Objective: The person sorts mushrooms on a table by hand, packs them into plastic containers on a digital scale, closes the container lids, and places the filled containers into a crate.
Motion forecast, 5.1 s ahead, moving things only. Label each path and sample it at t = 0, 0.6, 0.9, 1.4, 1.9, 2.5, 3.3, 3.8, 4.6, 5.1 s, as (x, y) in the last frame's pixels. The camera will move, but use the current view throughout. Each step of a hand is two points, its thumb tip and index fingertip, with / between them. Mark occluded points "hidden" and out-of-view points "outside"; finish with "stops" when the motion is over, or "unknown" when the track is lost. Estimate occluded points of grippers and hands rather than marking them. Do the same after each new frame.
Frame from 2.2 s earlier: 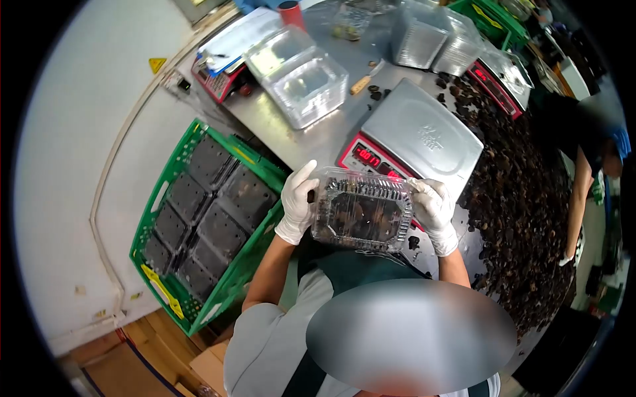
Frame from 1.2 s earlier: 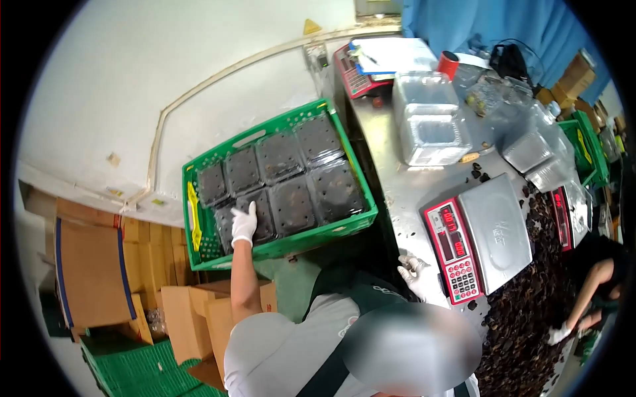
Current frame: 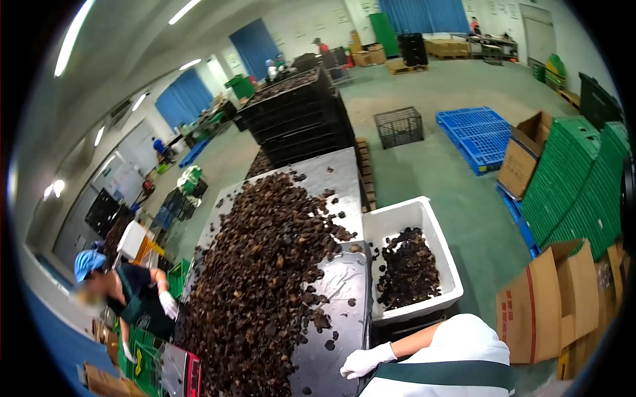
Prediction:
left hand: (267, 375)/(249, 372) (294, 341)/(271, 336) (319, 341)/(294, 335) (355, 364)/(330, 360) (300, 349)/(288, 345) (253, 343)/(232, 351) (317, 367)/(306, 366) (267, 361)/(254, 364) (320, 379)/(306, 377) (312, 364)/(292, 362)
right hand: (348, 379)/(345, 376) (353, 363)/(351, 360) (358, 358)/(356, 355) (350, 338)/(348, 336) (316, 335)/(308, 329) (239, 313)/(229, 295) (309, 364)/(301, 363) (267, 325)/(258, 316) (327, 352)/(325, 353) (321, 356)/(311, 354)

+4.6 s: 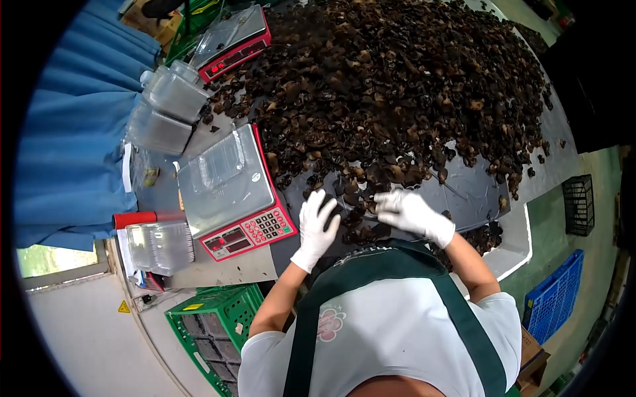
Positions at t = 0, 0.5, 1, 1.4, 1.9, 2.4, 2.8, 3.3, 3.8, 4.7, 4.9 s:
handful of dark mushrooms: hidden hidden hidden hidden hidden hidden hidden (378, 192) (322, 185) (209, 167) (202, 166)
left hand: (337, 218)/(333, 200) (353, 195)/(345, 167) (335, 207)/(328, 188) (350, 225)/(338, 201) (347, 230)/(323, 196) (364, 243)/(366, 204) (393, 234)/(408, 195) (367, 204)/(375, 189) (323, 171)/(324, 169) (216, 169)/(207, 164) (212, 165)/(192, 153)
right hand: (382, 219)/(378, 212) (369, 202)/(365, 186) (377, 180)/(378, 159) (360, 226)/(351, 213) (384, 221)/(389, 196) (405, 232)/(411, 197) (400, 219)/(406, 189) (388, 201)/(399, 172) (397, 212)/(414, 175) (346, 204)/(341, 173) (374, 191)/(375, 164)

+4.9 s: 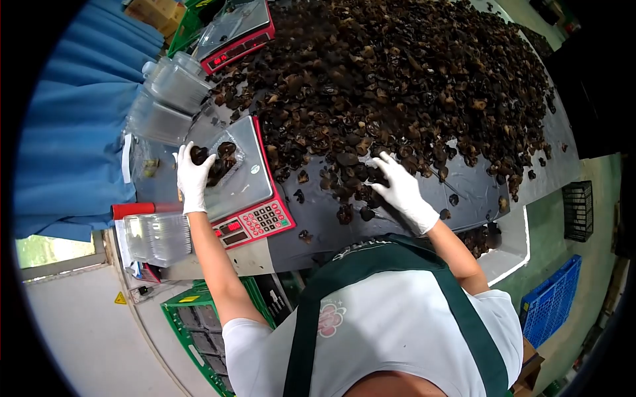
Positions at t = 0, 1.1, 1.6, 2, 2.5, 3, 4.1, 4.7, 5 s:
clear plastic clamshell container: (216, 163) (216, 163) (216, 163) (216, 163) (216, 163) (216, 163) (216, 163) (222, 171) (201, 182)
handful of dark mushrooms: hidden hidden hidden hidden (340, 184) (345, 179) (220, 185) (179, 176) (186, 179)
left hand: (211, 156)/(192, 144) (374, 185)/(376, 178) (355, 164)/(353, 160) (371, 157)/(371, 150) (340, 159)/(350, 154) (333, 157)/(346, 152) (203, 173)/(211, 161) (163, 176)/(170, 166) (169, 177)/(177, 165)
right hand: (374, 187)/(375, 159) (415, 174)/(416, 159) (414, 174)/(415, 159) (413, 175)/(416, 159) (392, 185)/(390, 171) (357, 174)/(355, 154) (267, 162)/(264, 143) (236, 200)/(235, 190) (193, 205)/(194, 177)

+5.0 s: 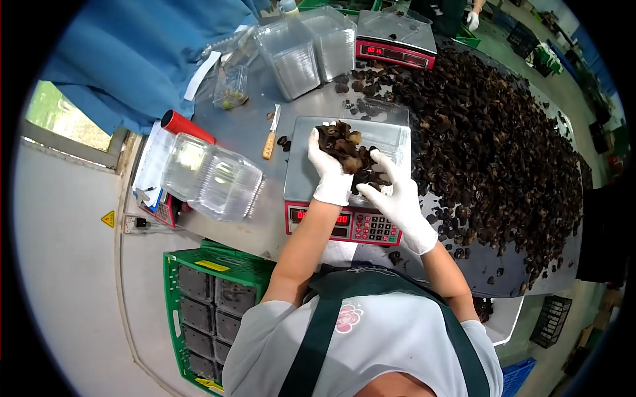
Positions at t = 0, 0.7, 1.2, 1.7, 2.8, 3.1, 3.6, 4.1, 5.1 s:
handful of dark mushrooms: (342, 147) (369, 168) (357, 174) stops
left hand: (313, 129)/(333, 124) (373, 157)/(367, 144) (310, 140)/(312, 134) (351, 190)/(345, 148) unknown
right hand: (360, 184)/(372, 156) (417, 171)/(409, 172) (516, 282)/(519, 283) (492, 235)/(499, 230) (400, 170)/(407, 150) (412, 183)/(408, 174) (505, 258)/(505, 257) (474, 189)/(480, 183) (408, 156)/(406, 151)

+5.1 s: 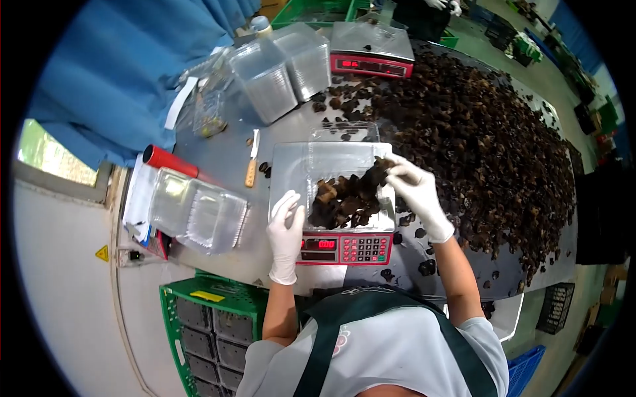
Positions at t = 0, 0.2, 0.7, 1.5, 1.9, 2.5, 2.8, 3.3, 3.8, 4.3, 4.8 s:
left hand: (301, 208)/(297, 197) (296, 216)/(291, 204) (263, 216)/(259, 206) (270, 214)/(268, 203) unknown
right hand: (388, 179)/(387, 173) (357, 218)/(352, 191) (415, 217)/(418, 202) (433, 227)/(442, 213) (429, 211)/(434, 204) (423, 197)/(424, 193) (416, 187)/(417, 181) (341, 199)/(343, 174) (410, 197)/(410, 188) (410, 196)/(410, 189) (418, 182)/(421, 176)

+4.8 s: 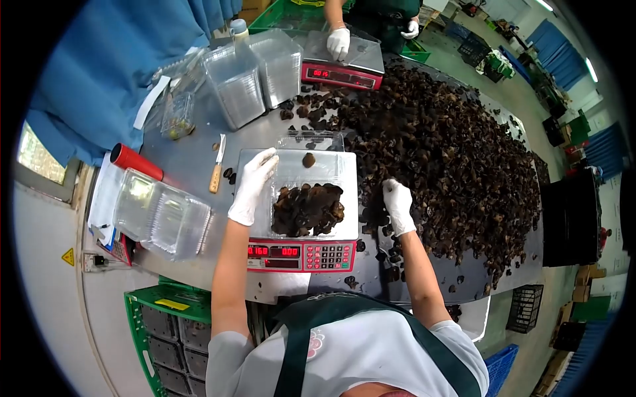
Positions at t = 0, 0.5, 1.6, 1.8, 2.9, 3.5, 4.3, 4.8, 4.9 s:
clear plastic clamshell container: (307, 200) (307, 200) (309, 200) (308, 201) (309, 211) (318, 267) (311, 263) (187, 379) outside
handful of dark mushrooms: (303, 210) (303, 210) (303, 210) (303, 210) (306, 212) (316, 271) (304, 269) (189, 386) outside
left hand: (275, 161)/(275, 152) (269, 153)/(274, 146) (262, 170)/(263, 157) (260, 178)/(263, 167) (272, 236)/(271, 232) (269, 260)/(264, 252) (289, 291)/(289, 271) outside/(176, 387) outside
right hand: (381, 191)/(384, 185) (363, 180)/(366, 174) (349, 215)/(353, 202) (340, 220)/(340, 208) (345, 236)/(346, 234) (359, 240)/(359, 244) (326, 278)/(319, 272) (269, 331)/(266, 326) (267, 333)/(264, 327)

